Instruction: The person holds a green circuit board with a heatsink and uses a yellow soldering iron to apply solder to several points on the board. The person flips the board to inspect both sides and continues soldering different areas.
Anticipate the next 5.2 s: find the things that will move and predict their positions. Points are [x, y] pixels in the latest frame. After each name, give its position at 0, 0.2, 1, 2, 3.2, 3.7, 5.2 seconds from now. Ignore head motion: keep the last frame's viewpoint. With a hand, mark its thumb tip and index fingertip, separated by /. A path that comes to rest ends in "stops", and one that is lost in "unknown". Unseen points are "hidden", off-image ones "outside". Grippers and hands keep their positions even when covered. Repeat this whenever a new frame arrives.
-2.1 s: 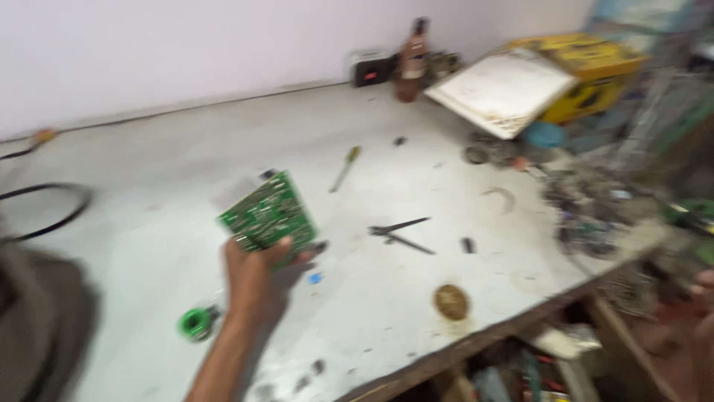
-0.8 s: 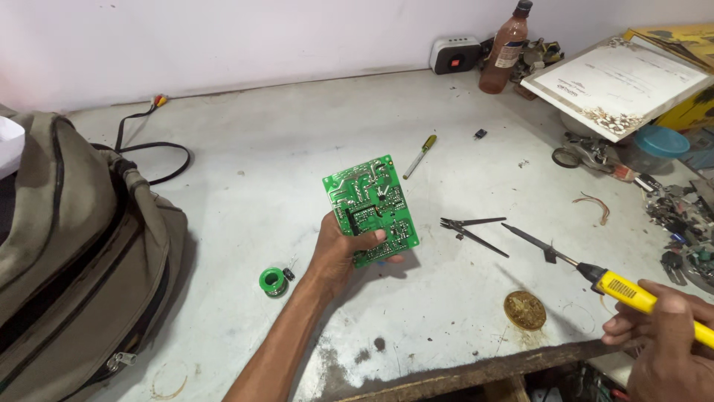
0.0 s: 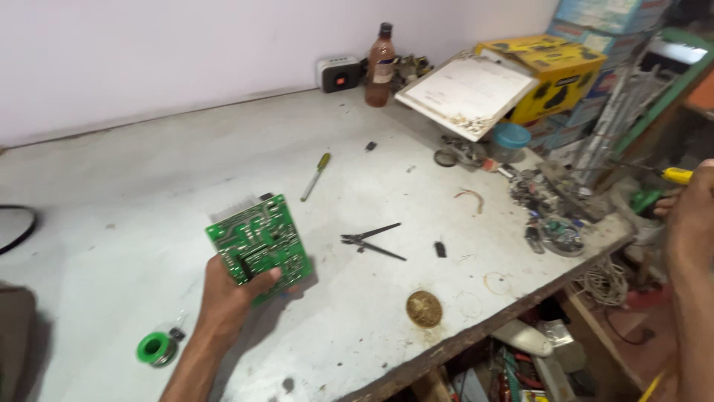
green and yellow circuit board with heatsink: [260, 246] [269, 242] [283, 266] [282, 274] [287, 270] [288, 269] [312, 246]
left hand: [279, 275]/[278, 255] [283, 267]/[280, 250] [265, 266]/[252, 226] [302, 278]/[180, 254] [286, 274]/[170, 239] [286, 273]/[176, 236] [281, 296]/[285, 289]

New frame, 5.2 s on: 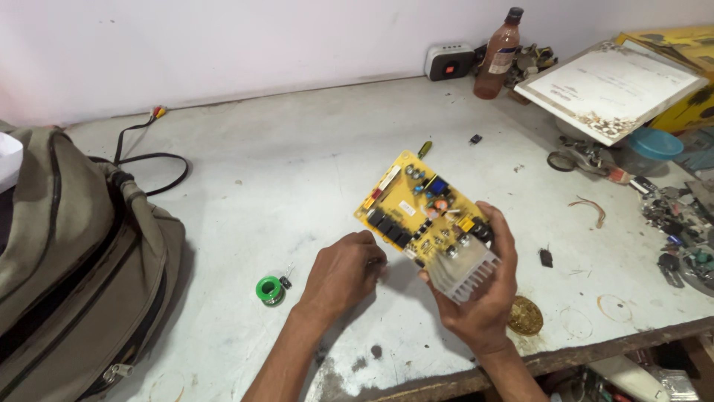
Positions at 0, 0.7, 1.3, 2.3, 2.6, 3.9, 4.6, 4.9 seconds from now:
green and yellow circuit board with heatsink: [424, 223] [430, 216] [406, 228] [386, 238] [386, 238] [385, 239] [394, 246] [398, 257]
left hand: [378, 268]/[382, 262] [385, 259]/[390, 250] [391, 250]/[394, 237] [401, 261]/[404, 242] [401, 261]/[403, 241] [394, 271]/[404, 233] [386, 265]/[403, 233] [388, 259]/[403, 235]
right hand: [419, 276]/[493, 214] [422, 266]/[493, 208] [412, 279]/[462, 213] [410, 291]/[438, 225] [410, 291]/[438, 225] [406, 291]/[434, 227] [406, 295]/[433, 227] [397, 308]/[435, 236]

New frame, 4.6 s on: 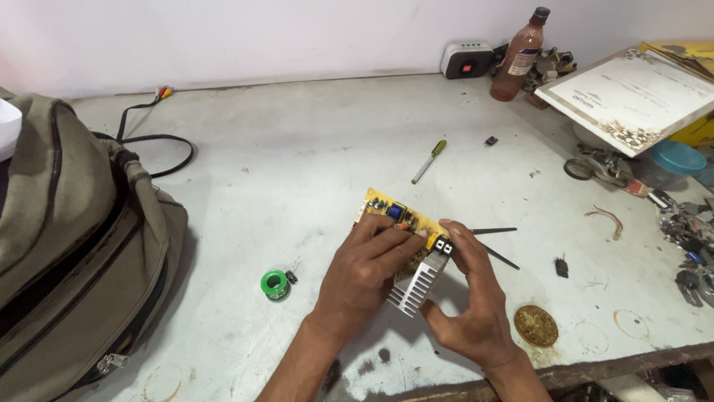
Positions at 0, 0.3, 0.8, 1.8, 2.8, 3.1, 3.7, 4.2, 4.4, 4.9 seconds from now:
green and yellow circuit board with heatsink: [411, 246] [412, 258] [412, 268] [391, 250] [391, 257] [383, 257] [384, 255] stops
yellow soldering iron: hidden hidden hidden hidden hidden hidden [629, 348] [627, 360] [544, 371] [488, 305]
small blue disc capacitor: hidden [411, 245] [393, 230] [336, 210] [337, 211] [334, 210] [336, 209] [331, 210] stops
left hand: [401, 265]/[421, 234] [402, 258]/[419, 235] [385, 232]/[394, 225] [328, 202]/[343, 207] [328, 204]/[340, 207] [329, 202]/[341, 206] [328, 202]/[339, 206] [325, 204]/[335, 207] stops
right hand: [418, 296]/[453, 229] [407, 309]/[455, 238] [397, 314]/[468, 246] [616, 318]/[679, 296] unknown

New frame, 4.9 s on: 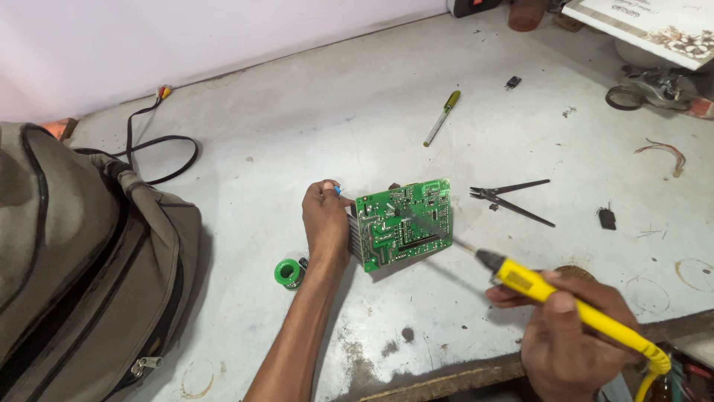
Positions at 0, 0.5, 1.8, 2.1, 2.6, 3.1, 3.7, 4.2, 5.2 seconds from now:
green and yellow circuit board with heatsink: [403, 224] [397, 223] [397, 224] [397, 223] [397, 229] [420, 246] [406, 254] [411, 230] [410, 229]
yellow soldering iron: [520, 278] [501, 275] [499, 268] [501, 275] [537, 273] [586, 264] [572, 284] [524, 282] [517, 259]
left hand: [327, 183]/[339, 185] [329, 182]/[341, 185] [329, 181]/[343, 183] [330, 182]/[344, 185] [321, 174]/[337, 177] [385, 251]/[394, 266] [323, 190]/[338, 192] [338, 186]/[353, 187] [339, 185]/[354, 188]
right hand: [552, 293]/[546, 280] [532, 283]/[528, 268] [524, 276]/[519, 263] [532, 278]/[522, 271] [576, 284]/[559, 272] [632, 289]/[612, 272] [636, 316]/[597, 289] [569, 289]/[544, 276] [551, 255]/[524, 250]

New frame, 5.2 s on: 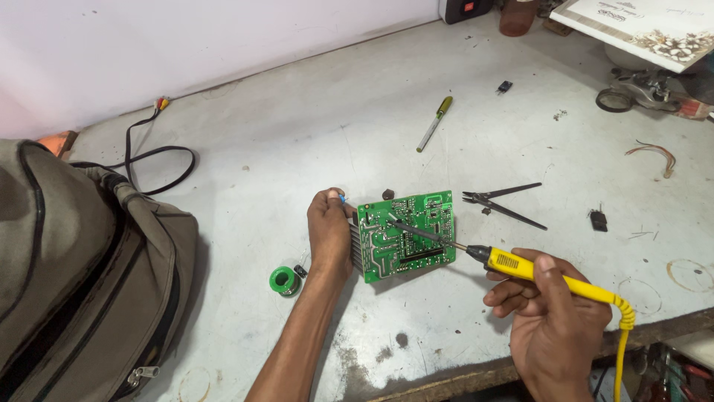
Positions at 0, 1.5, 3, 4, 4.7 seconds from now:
yellow soldering iron: [510, 264] [509, 254] [509, 263] [499, 275] [500, 276]
right hand: [543, 259]/[517, 254] [545, 247]/[511, 250] [543, 258]/[515, 254] [530, 277]/[517, 265] [529, 277]/[517, 267]

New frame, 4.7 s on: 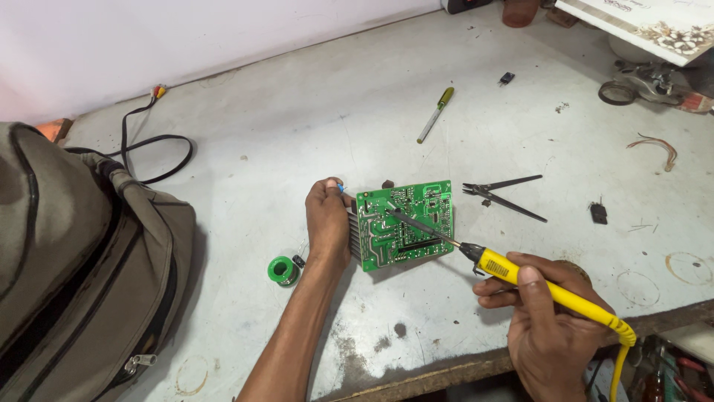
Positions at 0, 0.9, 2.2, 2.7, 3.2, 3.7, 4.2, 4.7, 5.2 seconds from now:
green and yellow circuit board with heatsink: [404, 226] [403, 225] [383, 217] [393, 221] stops
yellow soldering iron: [500, 267] [483, 282] [526, 284] [478, 300] [459, 292] [462, 291] [464, 288] [470, 284] [470, 285]
small blue disc capacitor: [340, 188] [340, 188] [321, 187] [328, 187] stops
left hand: [332, 182]/[347, 184] [330, 182]/[346, 183] [317, 180]/[330, 179] stops
right hand: [529, 269]/[517, 258] [506, 287]/[501, 272] [542, 310]/[550, 286] [496, 311]/[490, 294] [476, 303]/[473, 287] [481, 302]/[477, 285] [485, 299]/[478, 278] [496, 289]/[489, 275] [496, 288]/[489, 274]

